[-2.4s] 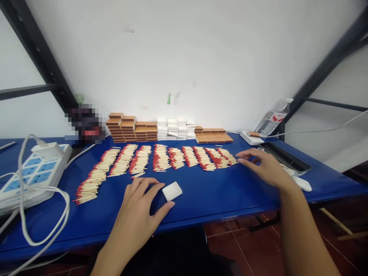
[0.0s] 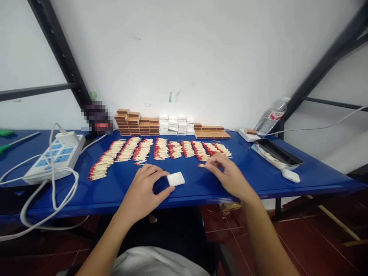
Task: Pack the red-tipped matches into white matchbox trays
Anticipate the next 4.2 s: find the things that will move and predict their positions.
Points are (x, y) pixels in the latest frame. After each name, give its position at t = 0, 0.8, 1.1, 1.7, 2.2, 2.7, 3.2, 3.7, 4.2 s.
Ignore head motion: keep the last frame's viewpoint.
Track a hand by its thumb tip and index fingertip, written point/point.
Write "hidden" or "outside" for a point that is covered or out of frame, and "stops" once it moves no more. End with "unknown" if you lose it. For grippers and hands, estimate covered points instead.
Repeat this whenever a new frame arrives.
red-tipped match: (202, 166) (176, 183) (177, 183) hidden hidden hidden hidden hidden hidden
small bunch of red-tipped matches: hidden hidden (200, 170) (220, 162) (215, 160) (194, 174) (179, 187) stops
right hand: (205, 163)/(207, 167) (179, 179)/(180, 182) (203, 168)/(204, 173) (223, 160)/(225, 165) (218, 159)/(218, 162) (199, 171)/(200, 176) (193, 176)/(194, 179) (221, 159)/(219, 160) (222, 162)/(226, 165)

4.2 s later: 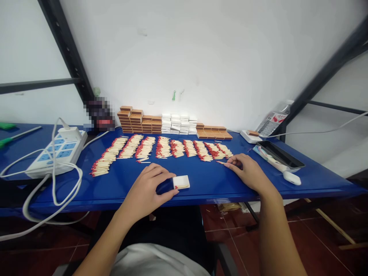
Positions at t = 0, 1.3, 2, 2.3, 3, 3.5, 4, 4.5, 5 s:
small bunch of red-tipped matches: hidden hidden hidden (219, 160) (218, 159) (182, 180) hidden hidden hidden
right hand: (224, 162)/(227, 165) (220, 163)/(221, 168) (221, 162)/(224, 164) (222, 160)/(223, 163) (221, 158)/(223, 162) (188, 177)/(188, 183) (233, 156)/(233, 157) (233, 157)/(231, 157) (231, 158)/(233, 162)

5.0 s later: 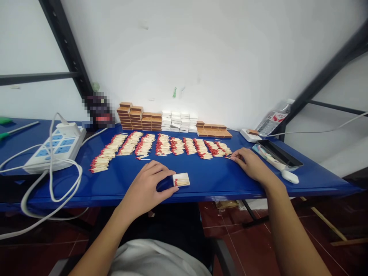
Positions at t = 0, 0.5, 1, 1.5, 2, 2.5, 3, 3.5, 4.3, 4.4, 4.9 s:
small bunch of red-tipped matches: (228, 157) (188, 175) hidden hidden hidden hidden hidden hidden hidden hidden hidden
small bunch of red-tipped matches: hidden hidden hidden (206, 161) (207, 162) (197, 165) (182, 178) (180, 178) hidden hidden hidden
red-tipped match: hidden hidden hidden hidden hidden (200, 171) hidden hidden (192, 172) (183, 176) hidden
right hand: (231, 156)/(232, 160) (193, 173)/(194, 178) (204, 162)/(204, 164) (209, 157)/(210, 161) (211, 160)/(213, 164) (202, 164)/(202, 168) (189, 176)/(188, 180) (186, 176)/(185, 181) (196, 171)/(197, 176) (190, 174)/(191, 178) (209, 157)/(209, 159)

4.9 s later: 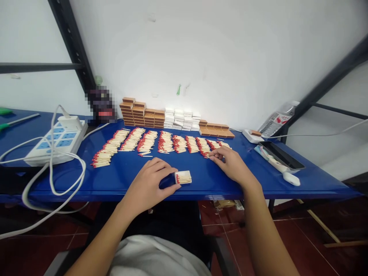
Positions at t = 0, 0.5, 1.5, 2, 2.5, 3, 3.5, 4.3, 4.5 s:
small bunch of red-tipped matches: (208, 156) (210, 157) (185, 174) (183, 177) (182, 178) (182, 178) hidden hidden hidden
right hand: (211, 156)/(211, 157) (212, 156)/(214, 160) (190, 172)/(190, 176) (191, 177)/(188, 180) (189, 177)/(189, 182) (185, 176)/(186, 180) (214, 157)/(214, 159) (213, 161)/(216, 165) (213, 161)/(215, 165)

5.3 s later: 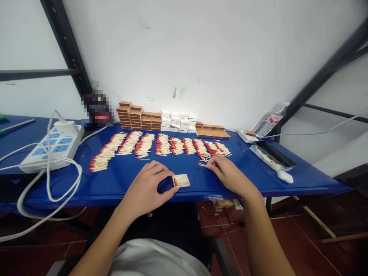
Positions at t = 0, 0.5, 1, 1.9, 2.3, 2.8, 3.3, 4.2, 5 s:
small bunch of red-tipped matches: (202, 164) (182, 177) (181, 179) hidden hidden hidden hidden hidden hidden
small bunch of red-tipped matches: hidden hidden hidden hidden hidden (205, 161) (208, 162) (208, 162) (189, 171)
right hand: (208, 163)/(211, 168) (189, 173)/(190, 179) (186, 175)/(185, 179) (190, 171)/(190, 175) (196, 168)/(195, 171) (210, 161)/(212, 166) (213, 163)/(215, 168) (210, 163)/(214, 167) (195, 170)/(196, 175)

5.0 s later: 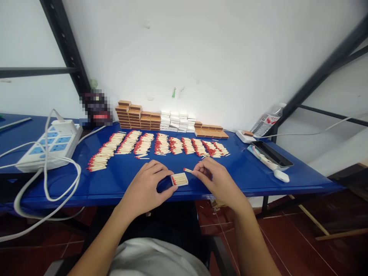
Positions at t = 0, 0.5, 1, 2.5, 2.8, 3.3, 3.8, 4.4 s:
small bunch of red-tipped matches: (189, 171) (180, 178) hidden hidden hidden hidden hidden hidden
small bunch of red-tipped matches: hidden hidden hidden (200, 163) (199, 163) (182, 177) hidden hidden
right hand: (194, 170)/(195, 175) (186, 177)/(186, 181) (192, 170)/(192, 175) (206, 162)/(208, 167) (203, 163)/(204, 166) (190, 173)/(190, 178) (206, 161)/(204, 162) (209, 158)/(207, 159)

